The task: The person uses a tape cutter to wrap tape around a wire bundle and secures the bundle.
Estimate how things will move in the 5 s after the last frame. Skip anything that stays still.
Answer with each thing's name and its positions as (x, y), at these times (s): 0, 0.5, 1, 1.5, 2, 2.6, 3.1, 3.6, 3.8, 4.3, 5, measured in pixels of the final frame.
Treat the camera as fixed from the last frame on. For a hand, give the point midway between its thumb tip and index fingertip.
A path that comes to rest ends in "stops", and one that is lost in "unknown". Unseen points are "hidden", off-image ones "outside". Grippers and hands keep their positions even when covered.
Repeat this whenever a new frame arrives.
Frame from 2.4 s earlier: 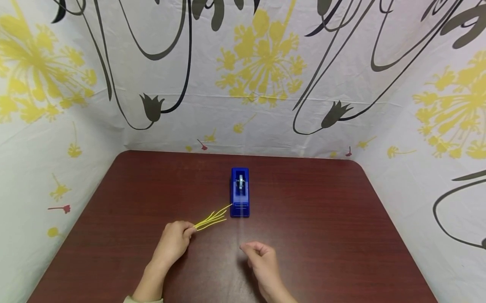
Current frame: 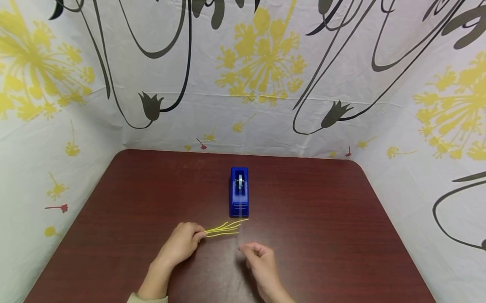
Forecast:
yellow wire bundle: (210, 231) (215, 232) (224, 231) (229, 229) (234, 228) (237, 225) (240, 225) stops
strip of clear tape: (240, 231) (240, 231) (240, 230) (239, 228) (240, 225) (241, 223) stops
left hand: (210, 236) (217, 236) (224, 234) (229, 232) (235, 231) (237, 227) (239, 228) (241, 228) stops
right hand: (244, 250) (243, 249) (242, 247) (242, 242) (242, 239) (244, 236) (245, 233) stops

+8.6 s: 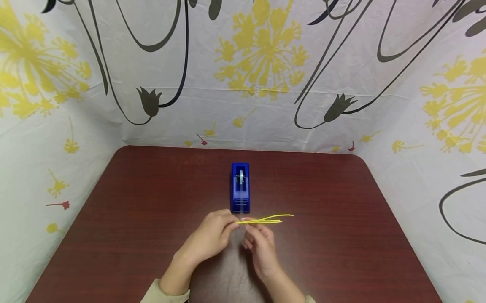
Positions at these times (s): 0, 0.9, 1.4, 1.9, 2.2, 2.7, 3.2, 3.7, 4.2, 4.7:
right hand: (248, 224) (245, 234) (241, 230) (245, 217) (243, 217) (249, 220) (250, 224) stops

